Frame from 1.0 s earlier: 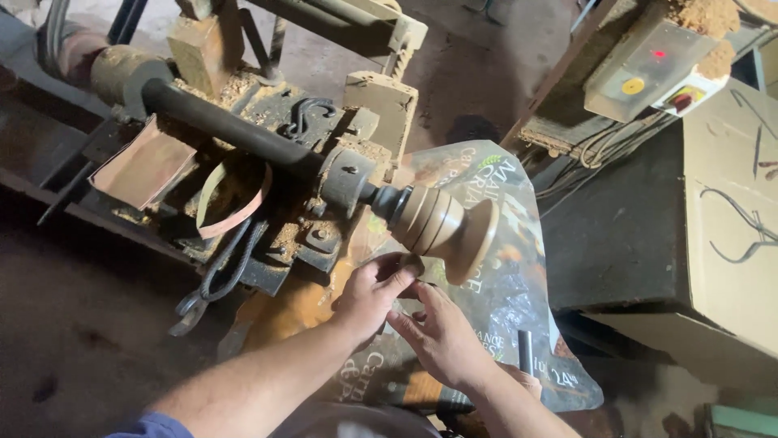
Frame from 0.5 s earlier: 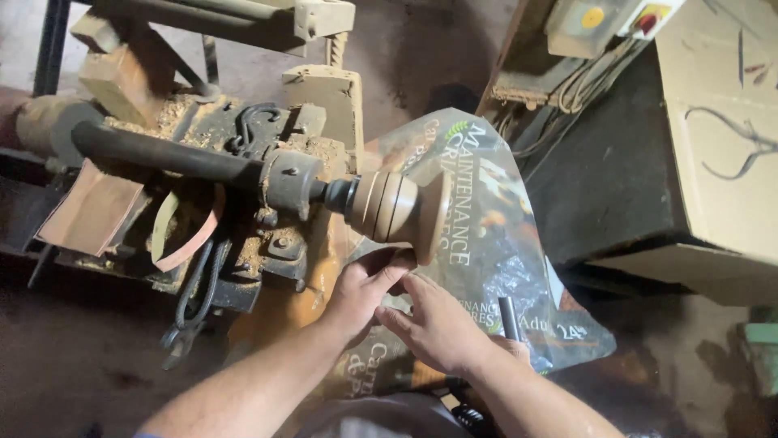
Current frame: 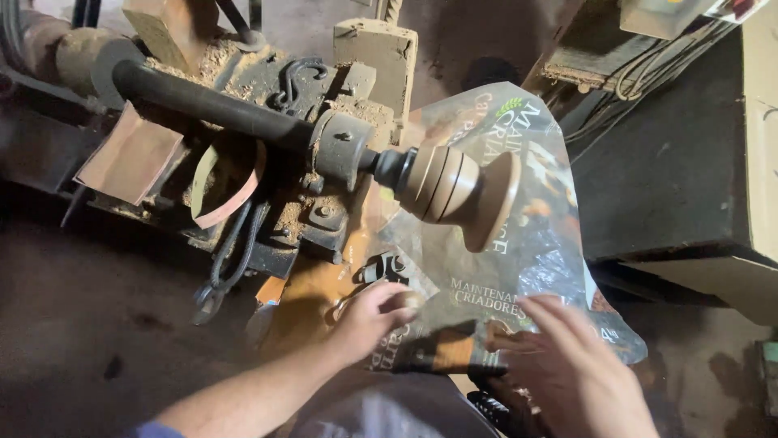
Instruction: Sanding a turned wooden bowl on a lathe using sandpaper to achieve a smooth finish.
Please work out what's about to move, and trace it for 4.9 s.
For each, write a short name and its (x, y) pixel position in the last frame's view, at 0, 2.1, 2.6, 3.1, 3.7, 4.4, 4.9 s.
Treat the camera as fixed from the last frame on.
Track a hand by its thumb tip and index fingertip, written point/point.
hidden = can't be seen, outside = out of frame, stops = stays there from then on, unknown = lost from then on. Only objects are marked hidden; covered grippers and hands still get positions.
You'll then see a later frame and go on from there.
long worn brown sandpaper strip: hidden hidden (463, 397) (526, 312) (495, 293) (485, 293) (501, 293)
left hand: (417, 310)/(415, 297) (193, 229)/(199, 202) (458, 432)/(477, 414) (505, 355)/(511, 301) (438, 346)/(476, 304) (467, 332)/(479, 316) (485, 333)/(494, 296)

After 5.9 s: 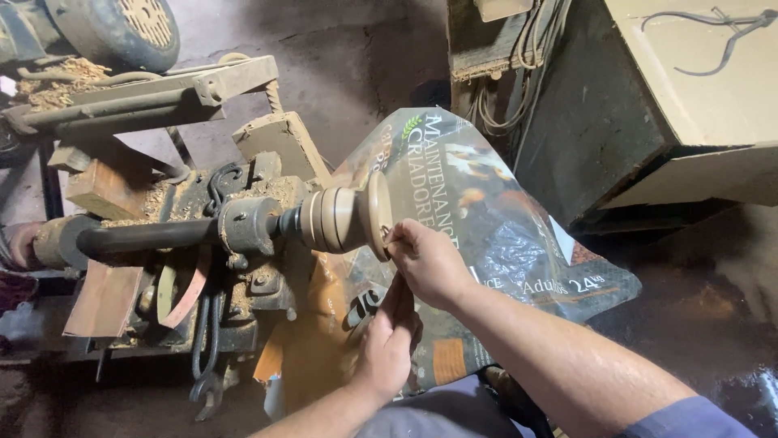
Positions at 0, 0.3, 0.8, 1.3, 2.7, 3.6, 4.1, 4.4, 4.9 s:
left hand: (402, 328)/(406, 334) (405, 319)/(402, 281) (404, 317)/(400, 279) (406, 324)/(404, 286) (408, 335)/(406, 300) (405, 325)/(407, 297) (404, 329)/(418, 324) (402, 333)/(410, 345) (403, 332)/(406, 327)

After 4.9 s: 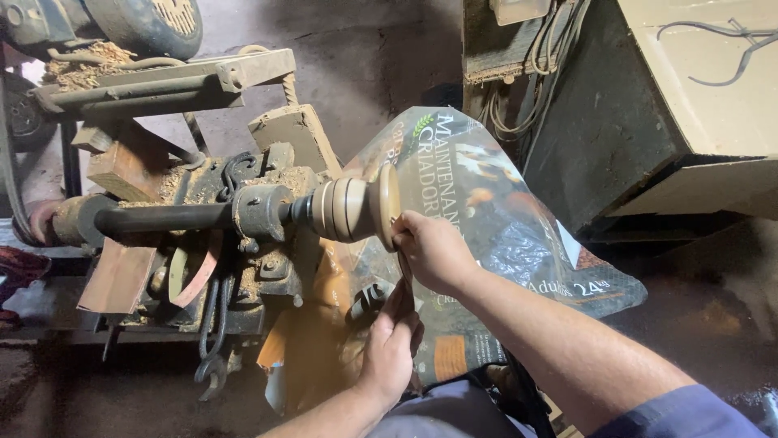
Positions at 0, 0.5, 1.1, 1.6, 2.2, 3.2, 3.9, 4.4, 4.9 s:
long worn brown sandpaper strip: (404, 274) (404, 276) (405, 277) (403, 276) (401, 279) (369, 322) (369, 318) (381, 286) (378, 281)
left hand: (406, 320)/(410, 316) (407, 319)/(403, 287) (407, 321)/(406, 284) (406, 323)/(405, 285) (403, 327)/(403, 286) (363, 363)/(359, 311) (359, 319)/(378, 288) (386, 299)/(402, 279) (383, 287)/(399, 273)
right hand: (404, 236)/(398, 242) (402, 235)/(401, 244) (403, 240)/(398, 245) (406, 239)/(399, 245) (401, 242)/(396, 247) (379, 320)/(380, 322) (377, 302)/(368, 305) (383, 275)/(389, 297) (378, 268)/(384, 295)

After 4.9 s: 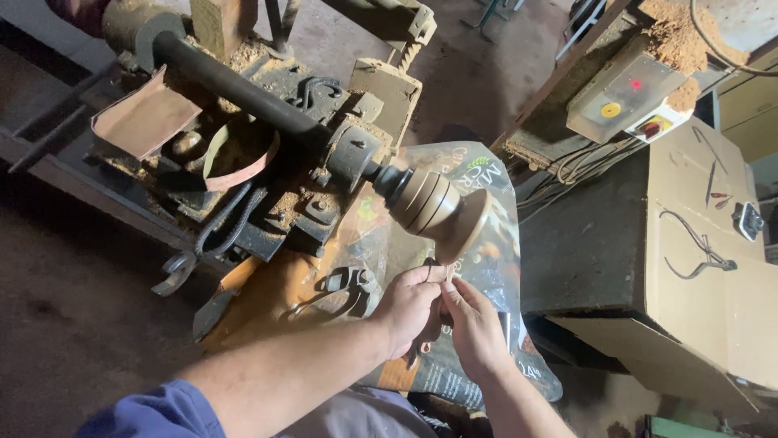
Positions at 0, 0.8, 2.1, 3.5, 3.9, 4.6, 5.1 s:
long worn brown sandpaper strip: (438, 290) (437, 283) (421, 248) (394, 249) (408, 254) (432, 273) (425, 248)
left hand: (446, 299)/(457, 292) (442, 284)/(452, 287) (425, 270)/(425, 282) (433, 279)/(423, 280) (427, 270)/(424, 287) (430, 269)/(434, 274) (433, 262)/(427, 285)
right hand: (444, 279)/(437, 304) (444, 277)/(445, 302) (397, 301)/(400, 282) (406, 309)/(402, 286) (418, 309)/(411, 286) (433, 304)/(423, 287) (430, 304)/(419, 268)

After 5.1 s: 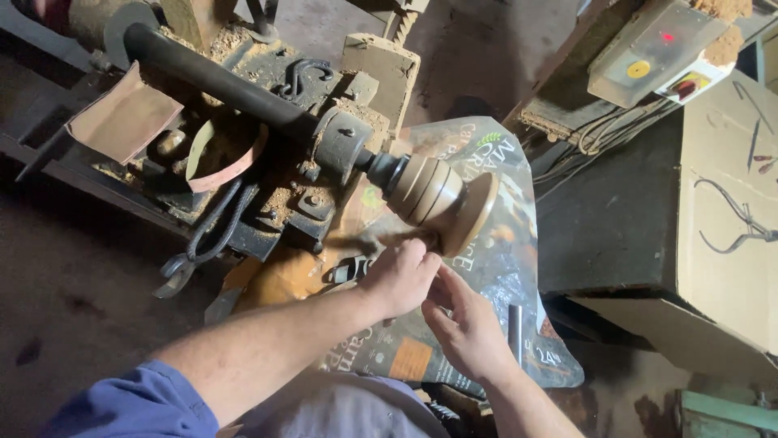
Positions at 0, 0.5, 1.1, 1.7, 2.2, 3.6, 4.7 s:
long worn brown sandpaper strip: (424, 242) (406, 234) (407, 241) (420, 253) (438, 274) (454, 279) (450, 279)
left hand: (434, 256)/(429, 281) (432, 257)/(424, 279) (432, 260)/(425, 281) (430, 257)/(422, 288) (447, 262)/(459, 271) (458, 275)/(454, 295) (450, 272)/(450, 289)
right hand: (429, 304)/(418, 264) (430, 301)/(417, 266) (431, 306)/(418, 272) (435, 302)/(423, 272) (445, 299)/(431, 286) (464, 284)/(454, 291) (461, 283)/(445, 298)

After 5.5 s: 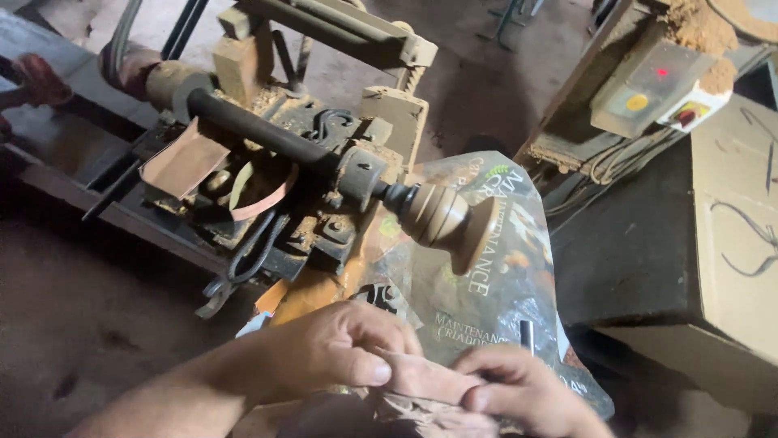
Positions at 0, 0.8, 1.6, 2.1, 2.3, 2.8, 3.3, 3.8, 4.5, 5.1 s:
long worn brown sandpaper strip: (423, 383) (428, 286) (454, 218) (460, 209) (460, 210) (458, 207) (456, 208) (445, 210) (430, 206) (428, 204)
left hand: (384, 378)/(392, 391) (358, 282)/(388, 271) (416, 281)/(432, 245) (418, 281)/(438, 243) (420, 273)/(440, 237) (410, 255)/(440, 226) (407, 268)/(426, 231) (381, 251)/(414, 237) (378, 248)/(395, 217) (381, 251)/(395, 218)
right hand: (470, 395)/(460, 391) (475, 305)/(494, 304) (457, 173)/(469, 176) (445, 175)/(458, 182) (444, 174)/(456, 181) (444, 173)/(456, 179) (441, 173)/(455, 177) (435, 173)/(447, 178) (423, 177)/(439, 177) (419, 173)/(435, 174)

